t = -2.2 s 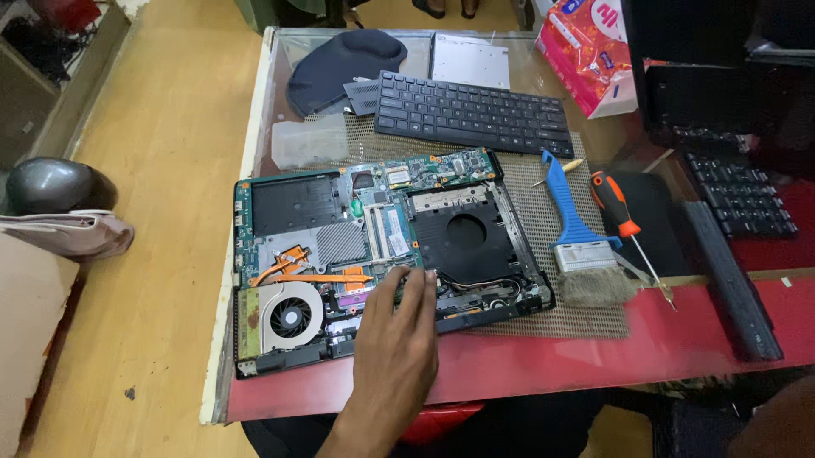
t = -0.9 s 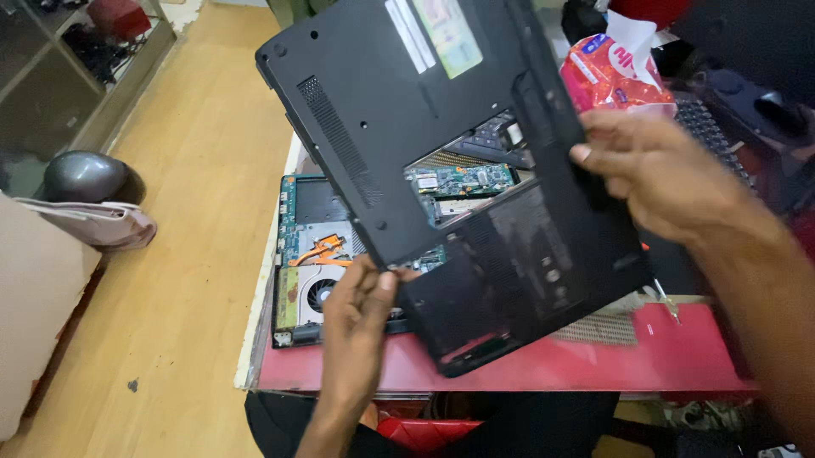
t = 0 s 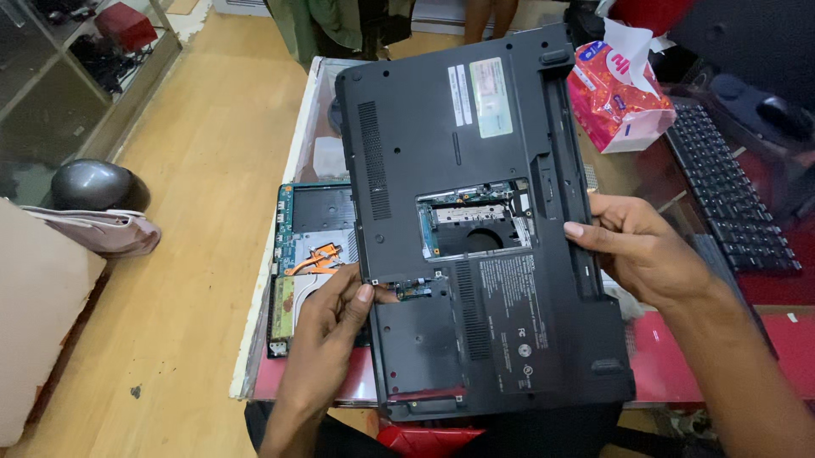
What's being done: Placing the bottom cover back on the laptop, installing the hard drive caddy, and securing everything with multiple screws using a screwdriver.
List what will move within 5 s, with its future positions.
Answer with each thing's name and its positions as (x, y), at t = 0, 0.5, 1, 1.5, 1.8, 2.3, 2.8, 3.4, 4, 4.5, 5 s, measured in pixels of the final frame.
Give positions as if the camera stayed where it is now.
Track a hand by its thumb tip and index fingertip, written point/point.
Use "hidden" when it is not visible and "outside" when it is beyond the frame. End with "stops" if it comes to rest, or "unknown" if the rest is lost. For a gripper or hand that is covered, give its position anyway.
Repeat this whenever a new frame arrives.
black laptop bottom cover: (481, 232) (481, 231) (546, 207) (570, 150) (489, 135) (400, 206) (400, 232) (403, 247) (399, 260) (405, 260) (409, 253)
left hand: (370, 282)/(393, 269) (369, 282)/(391, 273) (334, 276)/(355, 256) (312, 264)/(357, 229) (294, 218)/(298, 210) (243, 240)/(259, 213) (276, 251)/(272, 249) (279, 263)/(268, 254) (266, 275)/(258, 256) (274, 281)/(260, 258) (276, 282)/(272, 254)
right hand: (569, 232)/(554, 226) (576, 244)/(583, 254) (659, 199)/(657, 214) (571, 235)/(597, 199) (491, 297)/(486, 278) (581, 239)/(578, 184) (533, 249)/(529, 208) (533, 259)/(525, 223) (535, 280)/(531, 247) (539, 275)/(532, 248) (542, 279)/(534, 251)

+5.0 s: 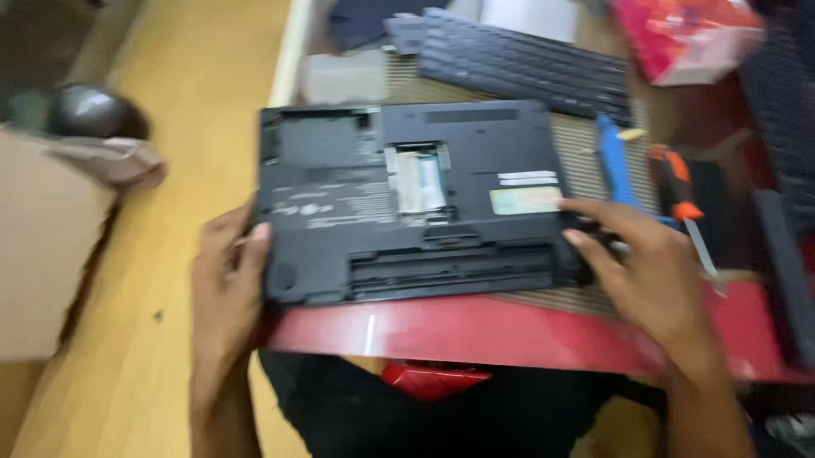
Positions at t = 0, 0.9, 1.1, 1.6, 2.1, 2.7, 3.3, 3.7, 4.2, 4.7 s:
black laptop bottom cover: (414, 204) (404, 204) (406, 195) (417, 201) (422, 198) (421, 198) (417, 202) (415, 195) (422, 185) (431, 182)
laptop body: (416, 211) (402, 208) (405, 197) (416, 201) (419, 198) (419, 198) (419, 203) (420, 196) (430, 190) (430, 190)
left hand: (260, 232)/(256, 199) (266, 284)/(254, 243) (299, 287)/(252, 240) (329, 267)/(279, 210) (315, 261)/(277, 207) (343, 313)/(294, 227) (327, 312)/(281, 241) (316, 295)/(276, 244) (300, 275)/(249, 223) (236, 254)/(272, 210)
right hand: (570, 239)/(563, 206) (511, 284)/(502, 233) (491, 286)/(495, 230) (473, 296)/(494, 231) (482, 300)/(501, 238) (480, 298)/(491, 232) (549, 291)/(554, 230) (556, 278)/(557, 224) (617, 246)/(593, 187) (452, 264)/(445, 203)

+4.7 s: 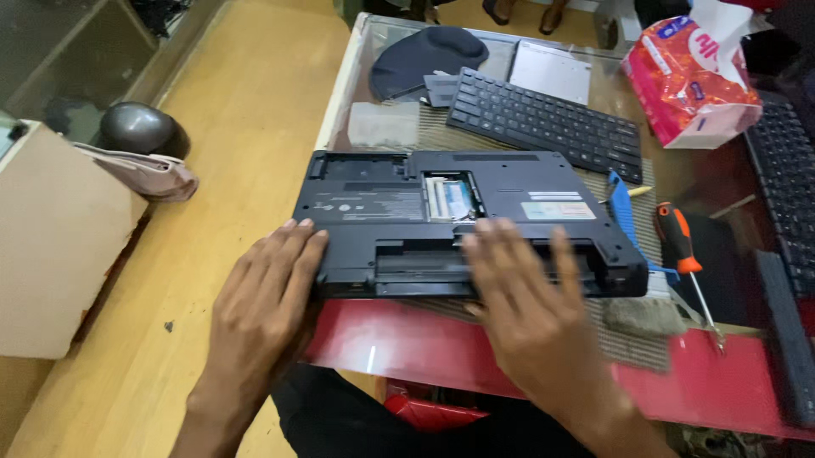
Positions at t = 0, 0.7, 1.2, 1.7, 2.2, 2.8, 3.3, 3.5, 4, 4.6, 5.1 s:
black laptop bottom cover: (458, 223) (441, 238) (436, 245) (445, 250) (442, 247) (446, 247) (433, 244) (436, 248) (448, 252) (470, 241) (464, 256)
laptop body: (458, 229) (442, 245) (437, 250) (447, 255) (443, 251) (446, 251) (432, 248) (439, 250) (450, 257) (467, 246) (459, 259)
left hand: (289, 270)/(322, 235) (318, 322)/(269, 253) (301, 283)/(330, 302) (321, 300)/(318, 357) (348, 302)/(317, 233) (354, 304)/(327, 244) (355, 298)/(320, 243) (354, 300)/(323, 250) (327, 283)/(324, 234) (300, 275)/(309, 236) (262, 198)/(280, 249)
right hand: (470, 296)/(469, 241) (463, 300)/(444, 290) (449, 320)/(435, 295) (433, 336)/(418, 279) (434, 343)/(417, 283) (456, 183)/(452, 171) (303, 191)/(307, 188) (364, 205)/(354, 186) (538, 168)/(574, 190) (619, 168)/(621, 170) (650, 232)/(650, 185)

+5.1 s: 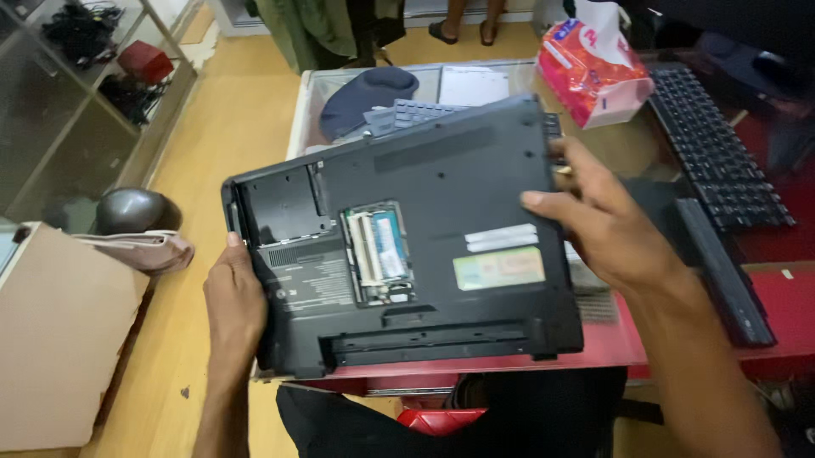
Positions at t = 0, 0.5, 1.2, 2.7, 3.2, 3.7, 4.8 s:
black laptop bottom cover: (401, 248) (407, 213) (398, 228) (389, 204) (394, 248) (397, 266) (390, 268)
laptop body: (397, 252) (407, 214) (398, 228) (393, 208) (395, 253) (397, 269) (392, 271)
left hand: (230, 236)/(255, 278) (186, 254)/(224, 223) (161, 271)/(216, 260) (195, 236)/(239, 234) (242, 216)/(268, 269) (277, 224)/(260, 261) (513, 331)/(512, 290)
right hand: (527, 195)/(523, 159) (617, 164)/(583, 149) (425, 103)/(463, 148) (587, 127)/(571, 114) (492, 128)/(494, 171) (476, 162)/(500, 180) (546, 320)/(528, 292)

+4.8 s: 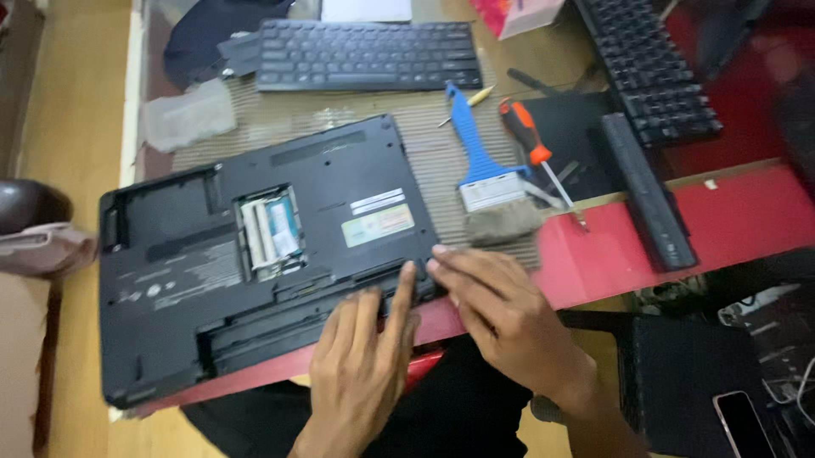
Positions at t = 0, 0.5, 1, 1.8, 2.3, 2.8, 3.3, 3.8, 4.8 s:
orange and black screwdriver: (541, 159) (540, 158) (563, 118) (555, 130) (559, 123) (498, 114) (372, 97) (357, 116) (346, 128)
small screw: hidden hidden hidden hidden hidden (204, 134) (223, 195) (223, 204) (199, 206)
left hand: (418, 312)/(410, 266) (410, 319)/(403, 281) (160, 232)/(178, 203) (188, 120)/(217, 124) (188, 119)/(203, 119) (189, 135)/(192, 114) (210, 199)/(214, 186) (222, 215)/(215, 200) (220, 204)/(215, 196)
right hand: (453, 294)/(428, 265) (514, 153)/(501, 101) (540, 86)/(530, 42) (533, 106)/(528, 51) (538, 101)/(536, 40) unknown

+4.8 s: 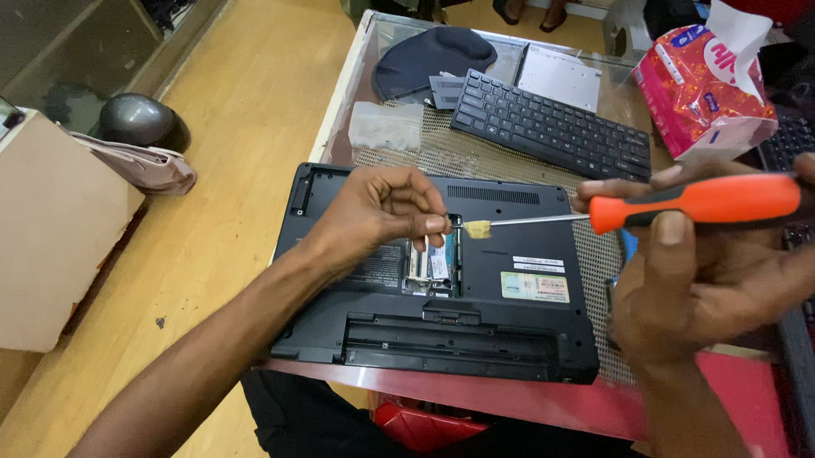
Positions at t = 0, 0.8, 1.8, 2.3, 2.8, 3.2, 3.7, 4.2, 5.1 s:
orange and black screwdriver: (618, 214) (704, 222) (732, 332) (544, 333) (594, 317) (546, 328) (533, 322) (527, 335) (541, 322)
small screw: (453, 226) (523, 254) (570, 349) (457, 361) (477, 340) (455, 354) (447, 355) hidden hidden
left hand: (448, 226)/(442, 217) (477, 271)/(482, 221) outside/(599, 359) (583, 399)/(590, 351) (460, 413)/(449, 366) (447, 380)/(445, 349) (434, 383)/(445, 349) (445, 378)/(450, 352) (477, 356)/(485, 340)
right hand: (675, 210)/(782, 175) (796, 202)/(768, 197) (787, 313)/(766, 298) (558, 326)/(626, 278) (639, 305)/(697, 243) (566, 320)/(629, 276) (550, 314)/(608, 269) (565, 330)/(517, 286) (519, 296)/(587, 278)

